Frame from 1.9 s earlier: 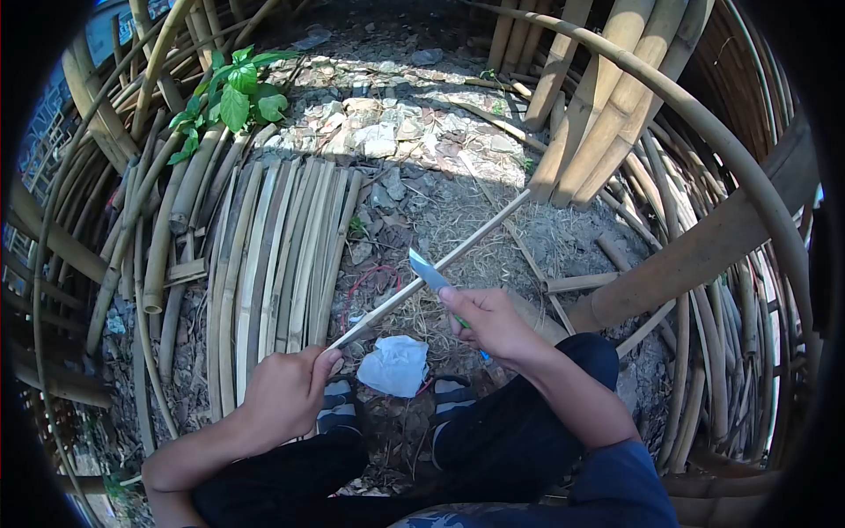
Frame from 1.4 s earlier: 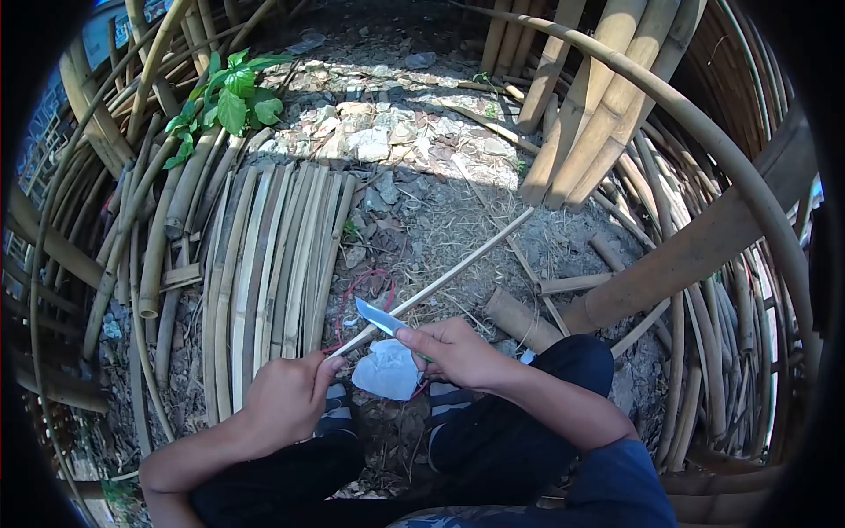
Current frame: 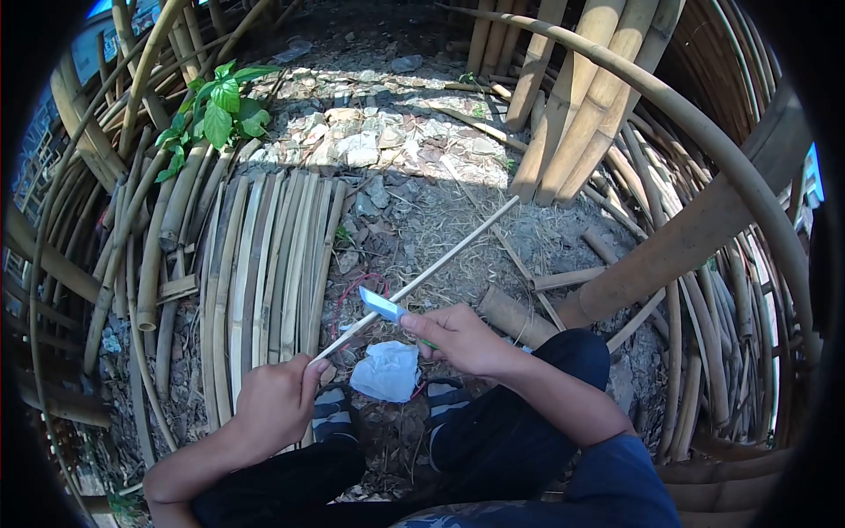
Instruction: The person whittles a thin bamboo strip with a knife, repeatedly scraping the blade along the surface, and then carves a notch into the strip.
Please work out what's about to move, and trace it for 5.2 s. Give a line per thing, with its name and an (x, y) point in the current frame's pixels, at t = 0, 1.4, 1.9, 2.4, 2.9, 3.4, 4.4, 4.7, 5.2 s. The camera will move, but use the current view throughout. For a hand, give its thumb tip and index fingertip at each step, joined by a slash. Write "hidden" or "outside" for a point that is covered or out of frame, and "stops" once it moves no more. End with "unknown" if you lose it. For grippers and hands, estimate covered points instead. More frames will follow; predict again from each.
thin bamboo strip: (383, 308) (374, 312) (372, 313) (368, 308) (344, 297) (353, 269) (406, 331) (389, 324) (351, 289)
knife with green handle: (400, 315) (483, 240) (484, 241) (491, 229) (548, 219) (602, 265) (516, 272) (530, 277) (370, 297)
left hand: (323, 363)/(305, 384) (310, 369)/(293, 387) (307, 373)/(291, 393) (304, 368)/(289, 387) (292, 351)/(275, 369) (317, 318)/(299, 321) (379, 337)/(375, 376) (375, 336)/(367, 361) (334, 326)/(318, 340)
right hand: (405, 317)/(424, 357) (485, 230)/(501, 272) (486, 235)/(497, 279) (496, 221)/(502, 263) (547, 211)/(535, 244) (587, 260)/(573, 274) (503, 258)/(501, 265) (546, 253)/(511, 280) (369, 288)/(375, 317)

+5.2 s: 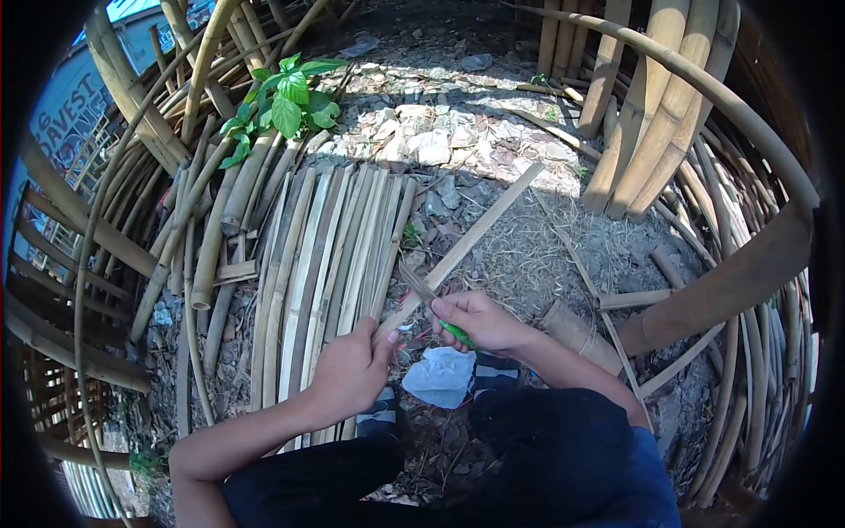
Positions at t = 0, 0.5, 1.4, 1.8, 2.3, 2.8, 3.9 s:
thin bamboo strip: (416, 297) (428, 316) (473, 283) (476, 294) (460, 296) (469, 291) (475, 298)
knife with green handle: (434, 306) (459, 321) (552, 290) (478, 306) (457, 322) (472, 311) (476, 318)
left hand: (393, 334)/(375, 345) (406, 352)/(388, 356) (443, 330)/(421, 340) (430, 341)/(418, 347) (424, 341)/(409, 345) (431, 337)/(414, 345) (431, 343)/(417, 355)
right hand: (434, 297)/(437, 327) (461, 311)/(466, 352) (557, 293)/(534, 312) (483, 303)/(494, 341) (463, 326)/(463, 353) (481, 312)/(484, 337) (482, 321)/(487, 349)

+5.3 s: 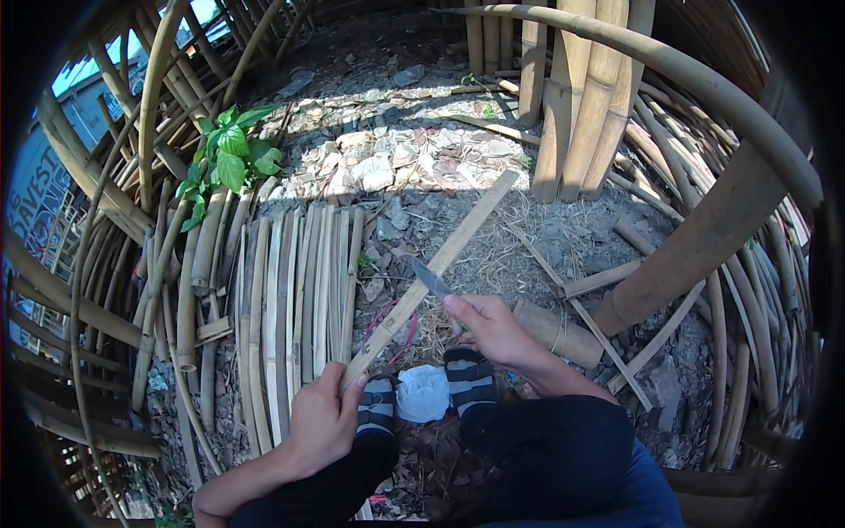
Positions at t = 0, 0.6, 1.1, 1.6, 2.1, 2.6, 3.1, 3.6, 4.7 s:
thin bamboo strip: (392, 321) (393, 320) (398, 326) (406, 329) (411, 326) (406, 311) (406, 327) (405, 330) (416, 329)
knife with green handle: (445, 293) (470, 275) (476, 272) (501, 248) (508, 244) (558, 229) (419, 332) (436, 309) (453, 302)
left hand: (361, 379)/(347, 387) (358, 379)/(343, 387) (364, 383)/(349, 392) (368, 385)/(353, 395) (367, 385)/(353, 397) (362, 373)/(354, 387) (371, 376)/(365, 391) (370, 376)/(365, 395) (372, 376)/(367, 405)
right hand: (443, 300)/(451, 335) (473, 275)/(473, 313) (472, 279)/(479, 312) (502, 248)/(509, 280) (509, 239)/(519, 271) (556, 223)/(552, 249) (419, 330)/(438, 363) (442, 302)/(450, 334) (456, 296)/(469, 324)

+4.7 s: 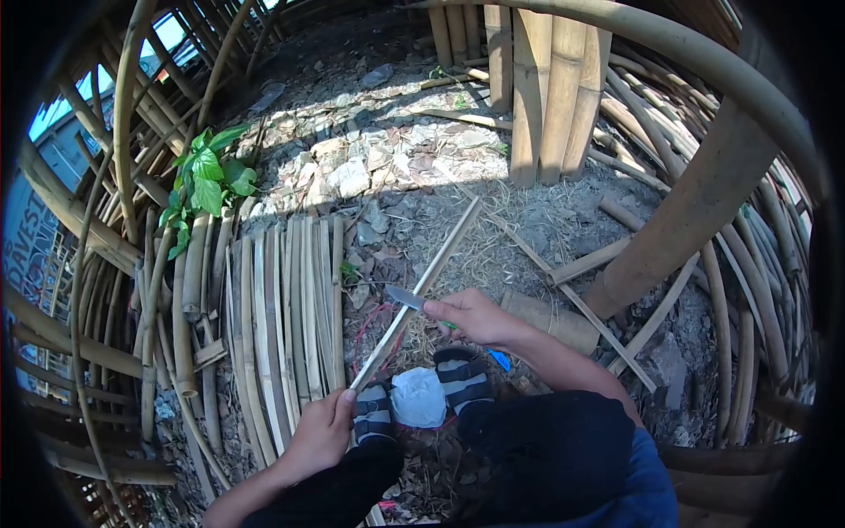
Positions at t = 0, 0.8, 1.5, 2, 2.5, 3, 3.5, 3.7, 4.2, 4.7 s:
knife with green handle: (425, 306) (432, 289) (434, 293) (432, 293) (427, 322) (445, 294) (448, 280) (426, 320) (452, 291) (462, 274)
right hand: (426, 301)/(445, 327) (433, 289)/(441, 311) (435, 290)/(447, 319) (434, 292)/(446, 317) (431, 316)/(447, 343) (450, 287)/(454, 318) (444, 286)/(454, 315) (427, 318)/(443, 342) (452, 285)/(461, 310) (461, 274)/(470, 302)

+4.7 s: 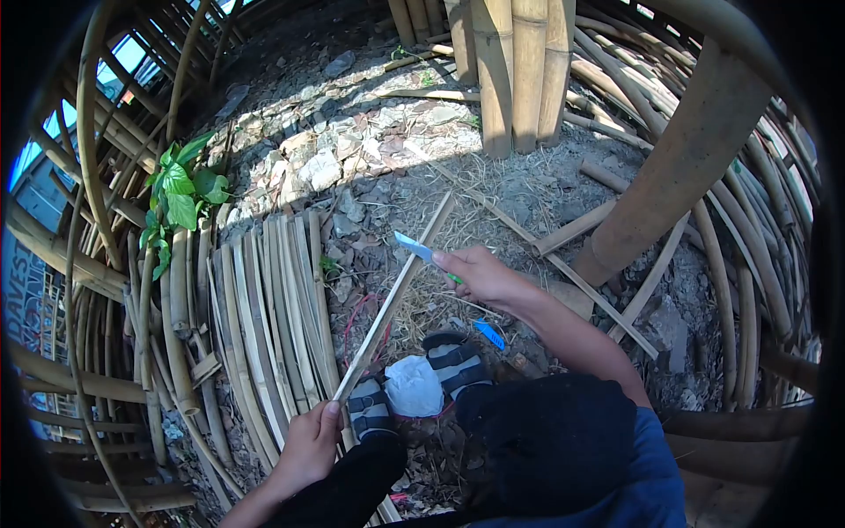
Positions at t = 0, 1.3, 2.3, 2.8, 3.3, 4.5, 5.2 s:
knife with green handle: (434, 257) (464, 245) (458, 230) (472, 216) (457, 250) (469, 265) (445, 252)
right hand: (433, 258)/(447, 286) (463, 237)/(472, 266) (456, 231)/(469, 263) (473, 217)/(479, 243) (458, 250)/(474, 280) (457, 276)/(474, 273) (441, 253)/(459, 273)

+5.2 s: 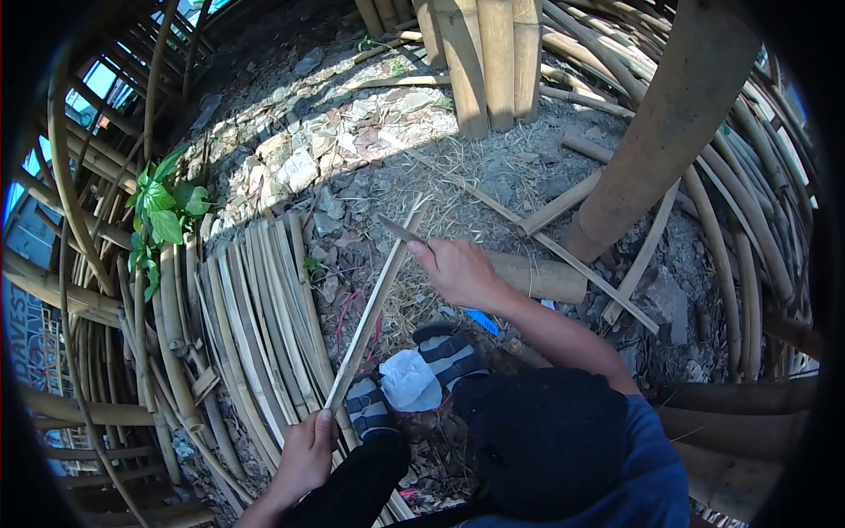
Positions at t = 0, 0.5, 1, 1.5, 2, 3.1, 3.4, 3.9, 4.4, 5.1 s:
knife with green handle: (420, 243) (426, 218) (473, 207) (403, 271) (423, 245) (418, 270) (442, 226) (415, 292) (423, 264) (474, 184)
right hand: (415, 245)/(438, 264) (427, 223)/(449, 242) (477, 209)/(475, 235) (401, 278)/(425, 294) (422, 252)/(447, 265) (414, 280)/(440, 283) (441, 233)/(462, 248) (410, 303)/(436, 306) (419, 270)/(444, 272) (464, 191)/(477, 209)

